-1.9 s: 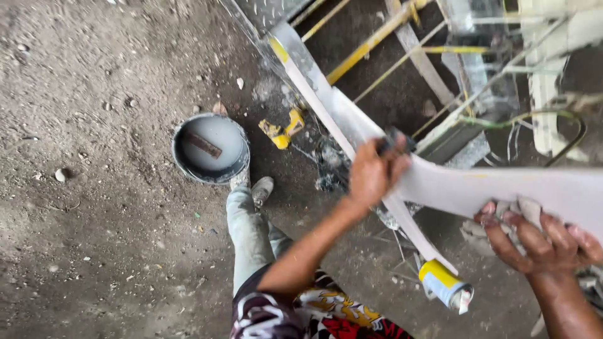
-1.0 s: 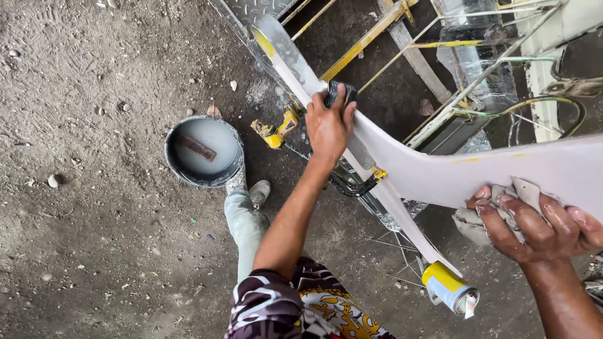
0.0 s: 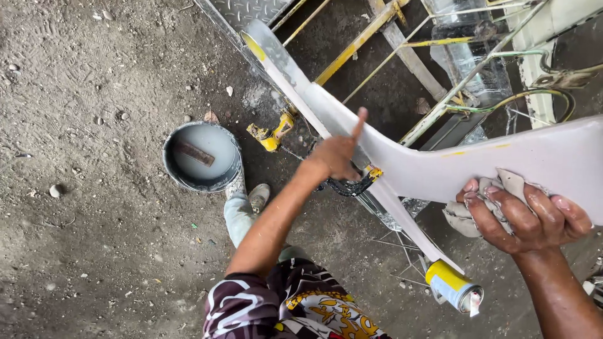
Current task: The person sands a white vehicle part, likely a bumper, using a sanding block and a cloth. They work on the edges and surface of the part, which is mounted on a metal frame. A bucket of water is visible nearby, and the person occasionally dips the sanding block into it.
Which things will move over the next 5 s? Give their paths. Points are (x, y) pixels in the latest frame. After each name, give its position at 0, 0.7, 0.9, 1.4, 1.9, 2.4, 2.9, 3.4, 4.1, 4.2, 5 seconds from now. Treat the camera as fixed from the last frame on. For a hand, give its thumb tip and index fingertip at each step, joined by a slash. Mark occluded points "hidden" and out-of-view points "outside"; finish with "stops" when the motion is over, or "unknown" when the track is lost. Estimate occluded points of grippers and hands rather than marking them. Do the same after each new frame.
black sanding block: (347, 169) (333, 112) (396, 135) (363, 118) (413, 143) (413, 144) (370, 122) (406, 137) (406, 145) (411, 146) (402, 147)
crumpled off-white cloth: (484, 203) (486, 200) (486, 199) (486, 197) (485, 200) (488, 198) (491, 196) stops
left hand: (359, 181)/(356, 105) (341, 125)/(331, 105) (400, 150)/(393, 125) (385, 137)/(373, 115) (413, 140)/(402, 133) (417, 145)/(407, 127) (390, 135)/(378, 118) (413, 133)/(405, 126) (417, 151)/(401, 131) (428, 144)/(411, 128) (422, 152)/(406, 133)
right hand: (473, 194)/(473, 201) (469, 195)/(474, 201) (470, 193)/(475, 198) (468, 191)/(472, 195) (468, 189)/(475, 195) (471, 188)/(475, 193) (473, 187)/(475, 193) (471, 184)/(474, 190) (479, 181)/(479, 188) (470, 184)/(475, 189) (478, 184)/(478, 190)

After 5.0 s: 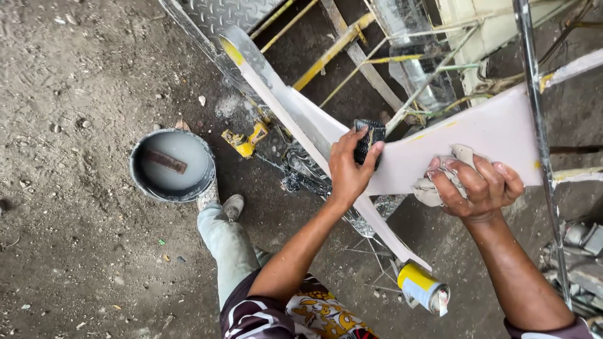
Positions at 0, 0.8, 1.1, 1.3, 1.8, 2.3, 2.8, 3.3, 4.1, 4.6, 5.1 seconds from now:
black sanding block: (368, 139) (336, 126) (389, 135) (350, 128) (339, 124) (316, 106) (311, 95) (313, 88) (309, 84) (336, 106) (386, 136)
crumpled off-white cloth: (447, 176) (442, 178) (443, 175) (441, 177) (442, 178) (443, 177) (437, 179) (440, 184) (437, 182) (439, 185) (434, 182)
left hand: (386, 142)/(372, 127) (352, 134)/(337, 117) (389, 140)/(379, 132) (367, 136)/(356, 120) (353, 132)/(344, 112) (334, 117)/(321, 101) (330, 102)/(313, 90) (330, 98)/(315, 83) (328, 97)/(318, 83) (360, 121)/(351, 107) (392, 130)/(378, 123)
right hand: (433, 167)/(434, 171) (433, 167)/(431, 172) (434, 163)/(431, 170) (432, 164)/(431, 169) (435, 164)/(433, 172) (432, 166)/(432, 170) (431, 172)/(430, 173) (425, 180)/(429, 179) (421, 181)/(425, 181) (427, 176)/(424, 177) (420, 173)/(424, 178)

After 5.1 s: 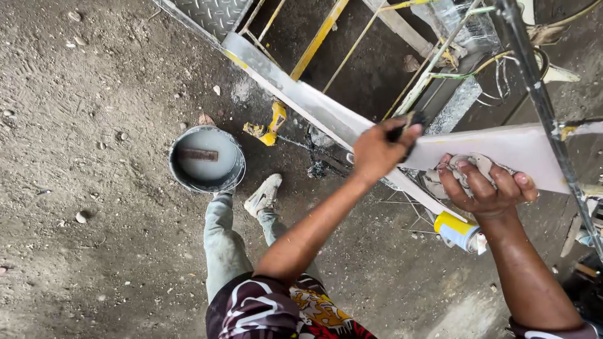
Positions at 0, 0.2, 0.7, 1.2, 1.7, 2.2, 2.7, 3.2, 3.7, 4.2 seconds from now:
black sanding block: (405, 132) (390, 130) (395, 139) (445, 133) (482, 136) (442, 146) (463, 127) (478, 130) (405, 138) (419, 144)
crumpled off-white cloth: (458, 177) (461, 178) (500, 205) (482, 202) (485, 213) (494, 209) (491, 214) (486, 211) (487, 204) (487, 217)
left hand: (410, 128)/(396, 116) (408, 136)/(393, 122) (419, 139)/(405, 125) (457, 131)/(443, 120) (504, 132)/(472, 101) (464, 137)/(438, 108) (470, 123)/(458, 104) (472, 132)/(463, 109) (428, 134)/(417, 116) (437, 128)/(415, 111)
right hand: (443, 168)/(447, 175) (444, 172)/(449, 172) (500, 200)/(492, 189) (485, 190)/(481, 179) (479, 204)/(490, 184) (490, 206)/(495, 186) (478, 211)/(493, 183) (479, 209)/(485, 181) (473, 201)/(483, 179) (479, 210)/(490, 179)

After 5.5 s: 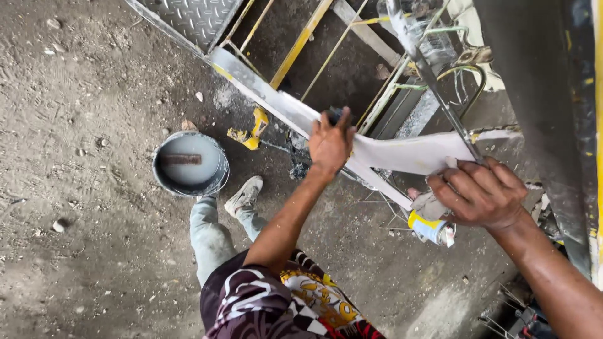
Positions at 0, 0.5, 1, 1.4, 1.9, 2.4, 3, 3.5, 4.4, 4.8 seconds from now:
black sanding block: (339, 120) (369, 135) (377, 143) (373, 140) (343, 127) (334, 119) (336, 122) (337, 122) (369, 139) (373, 139)
left hand: (360, 133)/(352, 117) (375, 140)/(366, 128) (383, 135)/(380, 124) (377, 140)/(370, 128) (363, 133)/(355, 118) (354, 129)/(346, 113) (352, 132)/(346, 119) (358, 131)/(351, 117) (381, 138)/(371, 129) (386, 137)/(375, 126)
right hand: (438, 182)/(435, 178) (439, 179)/(436, 178) (440, 176)/(436, 178) (441, 179)/(434, 178) (443, 181)/(435, 180) (442, 178)/(434, 177) (446, 179)/(437, 177) (443, 178)/(437, 175) (432, 193)/(433, 173) (437, 189)/(439, 172)

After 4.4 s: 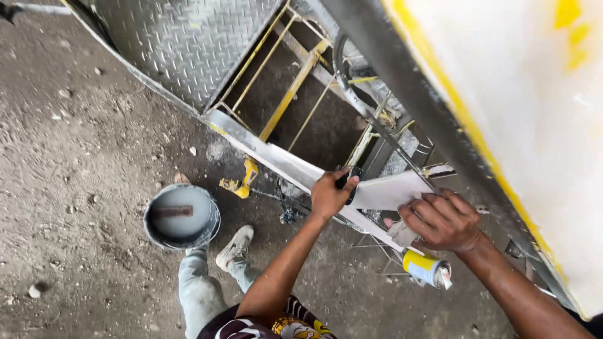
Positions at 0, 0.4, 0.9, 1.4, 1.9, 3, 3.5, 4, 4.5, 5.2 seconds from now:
black sanding block: (349, 183) (352, 182) (368, 182) (377, 184) (378, 183) (378, 180) (394, 176) (374, 195) (398, 189) (396, 161)
crumpled off-white cloth: (403, 230) (407, 230) (407, 237) (410, 241) (406, 237) (404, 239) (409, 243) (407, 243) (405, 240) (404, 235)
left hand: (359, 181)/(350, 174) (363, 180)/(353, 171) (376, 177)/(363, 168) (381, 180)/(372, 169) (379, 182)/(371, 167) (387, 172)/(374, 161) (400, 168)/(382, 151) (386, 180)/(374, 170) (409, 173)/(389, 154) (405, 156)/(391, 142)
right hand: (405, 227)/(404, 209) (409, 223)/(408, 207) (407, 232)/(410, 210) (409, 234)/(410, 211) (400, 243)/(406, 210) (396, 246)/(406, 211) (397, 250)/(416, 218) (396, 246)/(412, 215) (398, 252)/(418, 217) (396, 249)/(417, 217)

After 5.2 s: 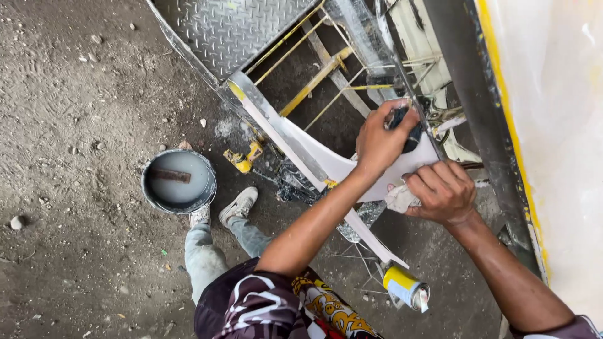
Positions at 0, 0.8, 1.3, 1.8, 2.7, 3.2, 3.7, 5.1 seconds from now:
black sanding block: (406, 128) (408, 140) (377, 157) (356, 172) (328, 149) (354, 151) hidden (323, 154)
crumpled off-white cloth: (401, 198) (401, 199) (400, 198) (400, 200) (400, 198) hidden hidden (382, 181)
left hand: (416, 121)/(404, 112) (413, 133)/(403, 123) (396, 143)/(395, 141) (374, 159)/(367, 158) (347, 156)/(336, 148) (361, 157)/(353, 157) (351, 160)/(344, 153) (327, 161)/(323, 147)

